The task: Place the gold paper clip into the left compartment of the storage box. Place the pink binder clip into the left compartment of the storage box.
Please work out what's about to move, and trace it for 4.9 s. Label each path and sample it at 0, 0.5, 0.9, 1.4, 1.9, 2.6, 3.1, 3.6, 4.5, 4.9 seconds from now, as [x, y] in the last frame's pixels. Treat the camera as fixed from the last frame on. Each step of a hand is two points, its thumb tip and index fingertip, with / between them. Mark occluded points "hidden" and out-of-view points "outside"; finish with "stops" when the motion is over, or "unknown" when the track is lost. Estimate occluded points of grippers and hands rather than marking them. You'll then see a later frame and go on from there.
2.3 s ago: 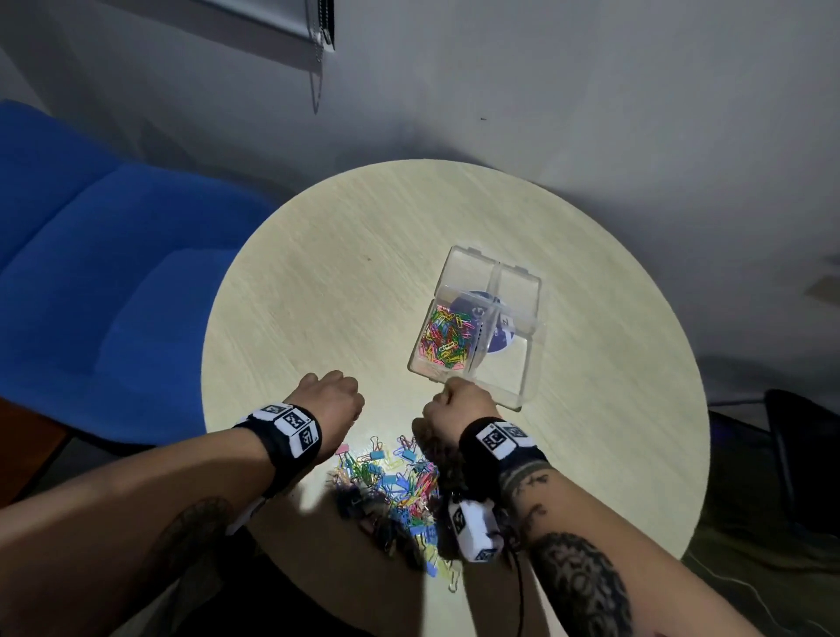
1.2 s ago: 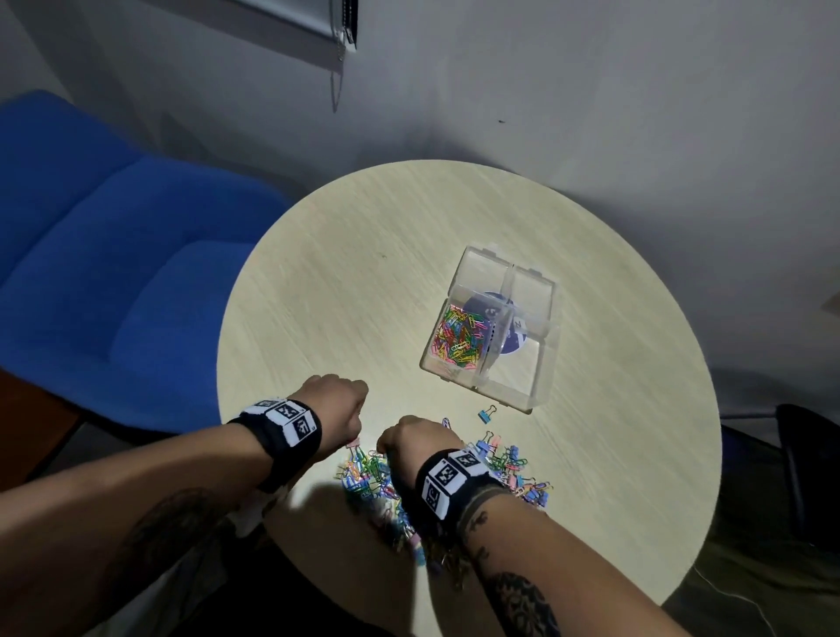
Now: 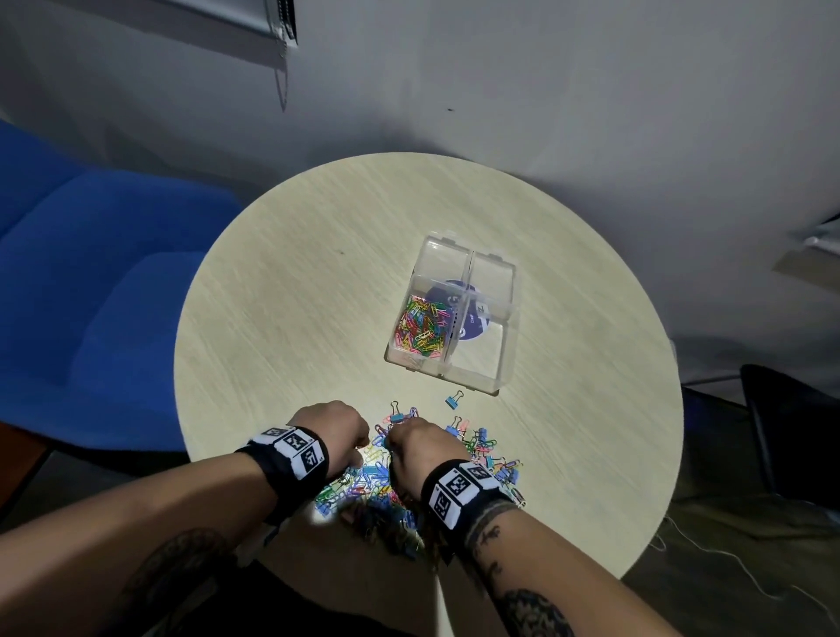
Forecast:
left hand: [357, 457]/[364, 438] [351, 443]/[351, 445] [345, 444]/[343, 447] [349, 420]/[345, 432] [380, 420]/[378, 407] [388, 448]/[387, 434] [378, 410]/[371, 424] [391, 359]/[389, 355] [436, 290]/[444, 303] [398, 387]/[393, 397]
right hand: [402, 451]/[389, 446] [387, 447]/[373, 447] [392, 447]/[381, 445] [391, 420]/[388, 427] [448, 425]/[444, 418] [439, 454]/[439, 468] [444, 439]/[447, 452] [448, 391]/[435, 386] [476, 395]/[459, 382] [512, 448]/[497, 428]

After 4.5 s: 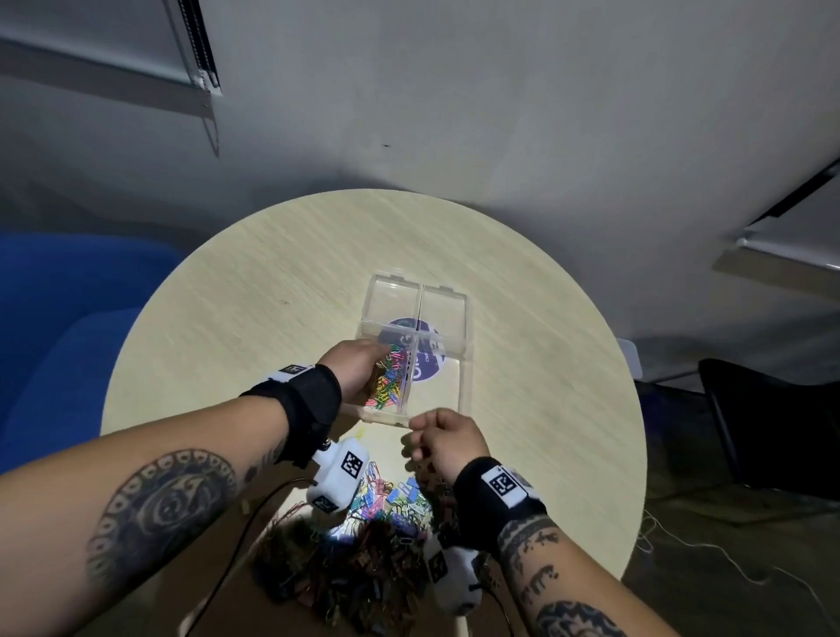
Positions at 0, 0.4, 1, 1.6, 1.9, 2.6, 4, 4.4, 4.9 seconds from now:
left hand: [379, 340]/[391, 351] [351, 446]/[347, 457] [346, 448]/[352, 446] [284, 454]/[292, 459] [252, 478]/[263, 485] [295, 507]/[279, 512] [265, 500]/[284, 489] [301, 527]/[309, 492] [311, 518]/[312, 502]
right hand: [431, 446]/[412, 436] [476, 494]/[460, 472] [413, 496]/[400, 491] [382, 477]/[366, 470] [371, 469]/[371, 478] [375, 461]/[375, 466] [361, 479]/[362, 472] [358, 484]/[366, 484] [403, 485]/[399, 488]

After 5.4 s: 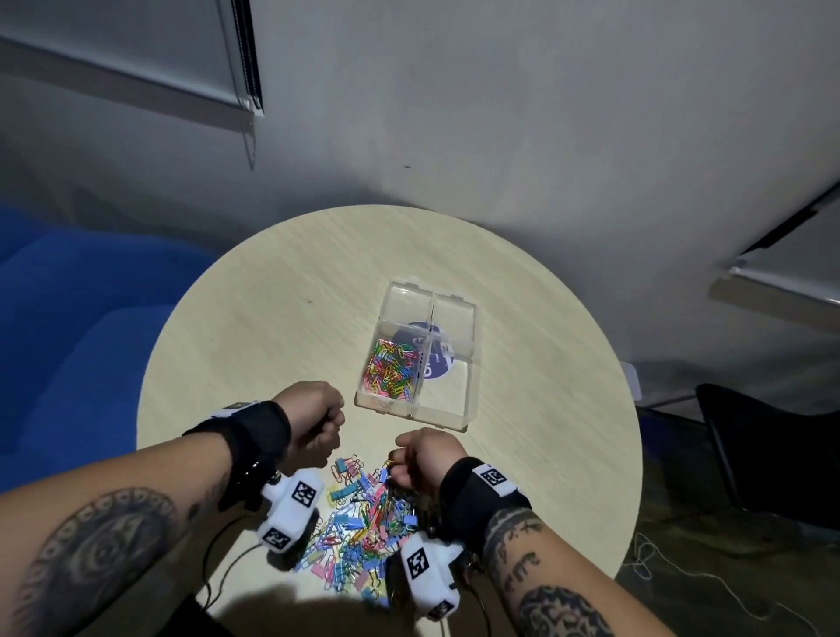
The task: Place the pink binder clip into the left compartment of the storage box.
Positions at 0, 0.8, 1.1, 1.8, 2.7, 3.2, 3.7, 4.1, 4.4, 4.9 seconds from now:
left hand: [332, 413]/[335, 412] [351, 357]/[358, 363] [299, 410]/[302, 419] [265, 524]/[266, 522] [261, 469]/[256, 472] [233, 468]/[235, 478] [260, 538]/[274, 520] [284, 540]/[291, 512] [279, 523]/[279, 527] [251, 502]/[258, 502]
right hand: [413, 446]/[399, 446] [407, 364]/[401, 352] [405, 355]/[400, 335] [301, 528]/[298, 528] [332, 438]/[324, 440] [274, 429]/[273, 423] [287, 460]/[304, 463] [332, 440]/[344, 442] [331, 490]/[329, 502] [310, 507]/[311, 498]

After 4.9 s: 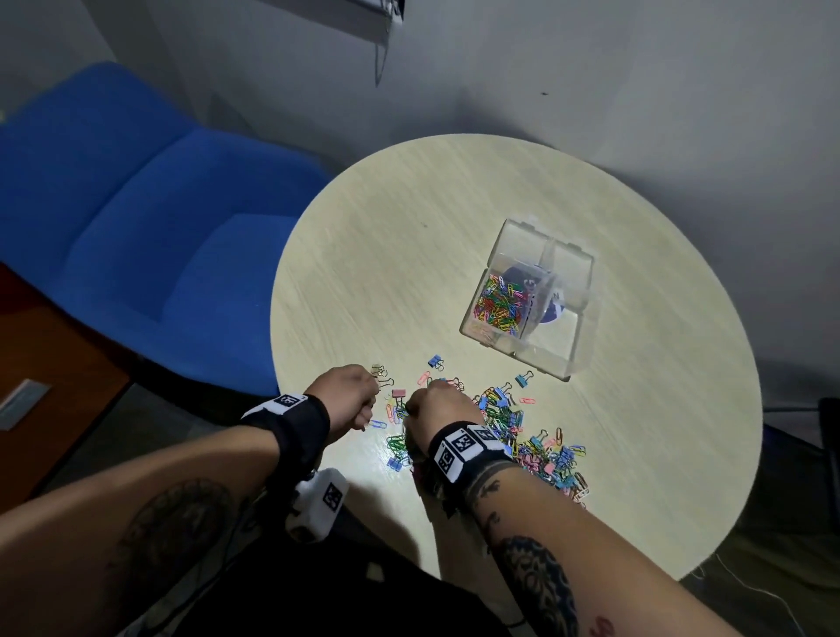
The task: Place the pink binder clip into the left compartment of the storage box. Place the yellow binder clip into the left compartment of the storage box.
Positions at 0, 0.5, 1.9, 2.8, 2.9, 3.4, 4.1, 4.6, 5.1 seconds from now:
left hand: [365, 397]/[373, 398] [378, 423]/[382, 407] [495, 277]/[494, 299] [504, 237]/[517, 264] [504, 237]/[520, 259] [415, 350]/[416, 358] [404, 418]/[391, 393] [390, 402]/[397, 405] [385, 395]/[389, 396]
right hand: [414, 415]/[413, 408] [426, 412]/[437, 421] [557, 292]/[564, 301] [542, 274]/[544, 267] [542, 273]/[544, 265] [471, 367]/[458, 369] [438, 387]/[429, 375] [450, 385]/[437, 371] [444, 379]/[435, 377]

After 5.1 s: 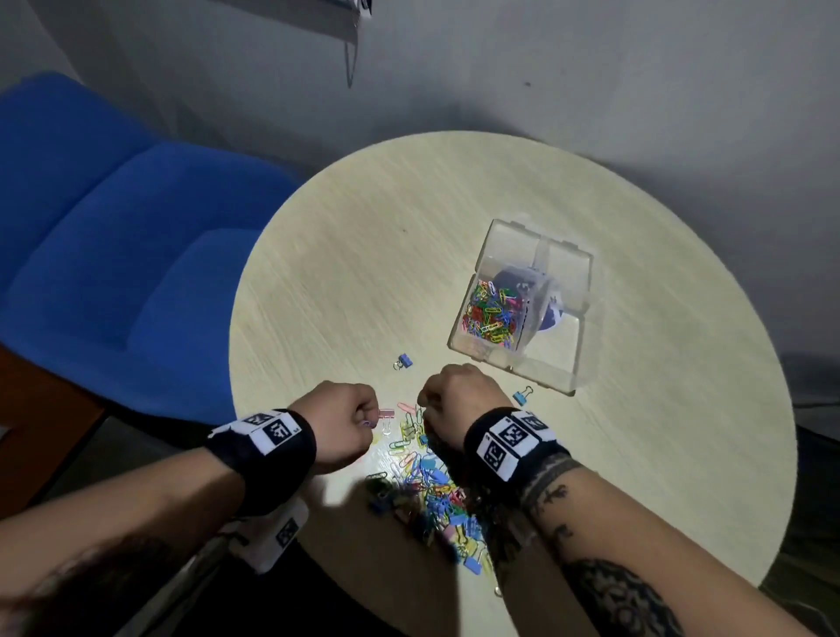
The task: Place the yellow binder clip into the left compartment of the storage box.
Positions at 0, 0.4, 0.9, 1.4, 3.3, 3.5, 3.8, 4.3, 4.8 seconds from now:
left hand: [361, 430]/[366, 431] [364, 426]/[373, 425] [356, 419]/[369, 427] [373, 395]/[378, 404] [361, 414]/[357, 428] [356, 412]/[363, 424] [361, 452]/[358, 434] [358, 430]/[351, 433] [378, 449]/[370, 435]
right hand: [430, 407]/[421, 404] [423, 412]/[411, 404] [425, 421]/[423, 404] [438, 399]/[431, 412] [391, 401]/[400, 401] [416, 382]/[416, 396] [422, 413]/[427, 426] [435, 403]/[426, 399] [412, 415]/[433, 412]

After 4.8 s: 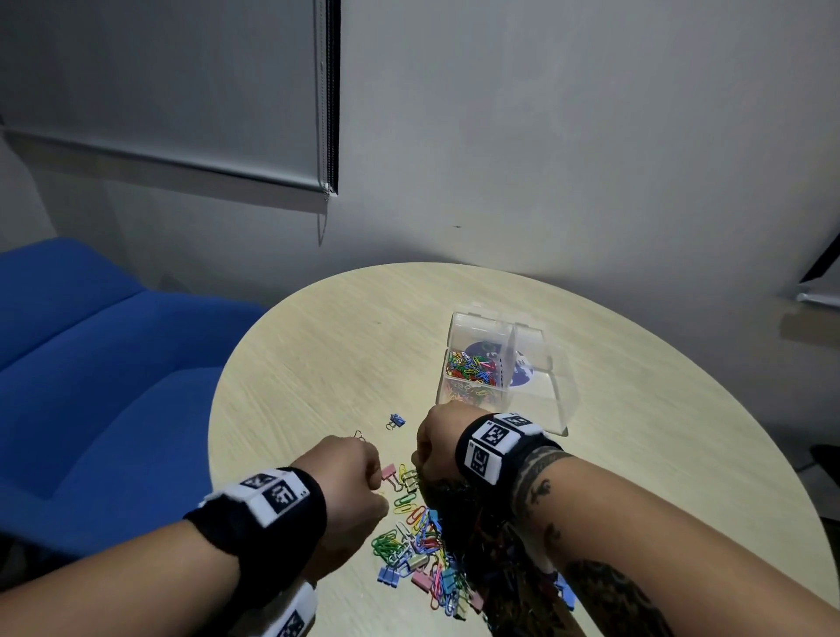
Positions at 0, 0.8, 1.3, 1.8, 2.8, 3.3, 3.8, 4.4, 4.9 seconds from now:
pink binder clip: [388, 473] [390, 477] [412, 465] [386, 474] [386, 474] [386, 474] [386, 474] [386, 474] hidden
left hand: [382, 502]/[371, 491] [384, 459]/[373, 478] [404, 442]/[411, 459] [398, 429]/[404, 441] [474, 325]/[471, 329] [456, 351]/[477, 358] [406, 435]/[410, 428] [372, 457]/[380, 463] [399, 454]/[396, 455]
right hand: [413, 466]/[434, 463] [419, 477]/[431, 474] [431, 456]/[439, 456] [447, 431]/[449, 446] unknown

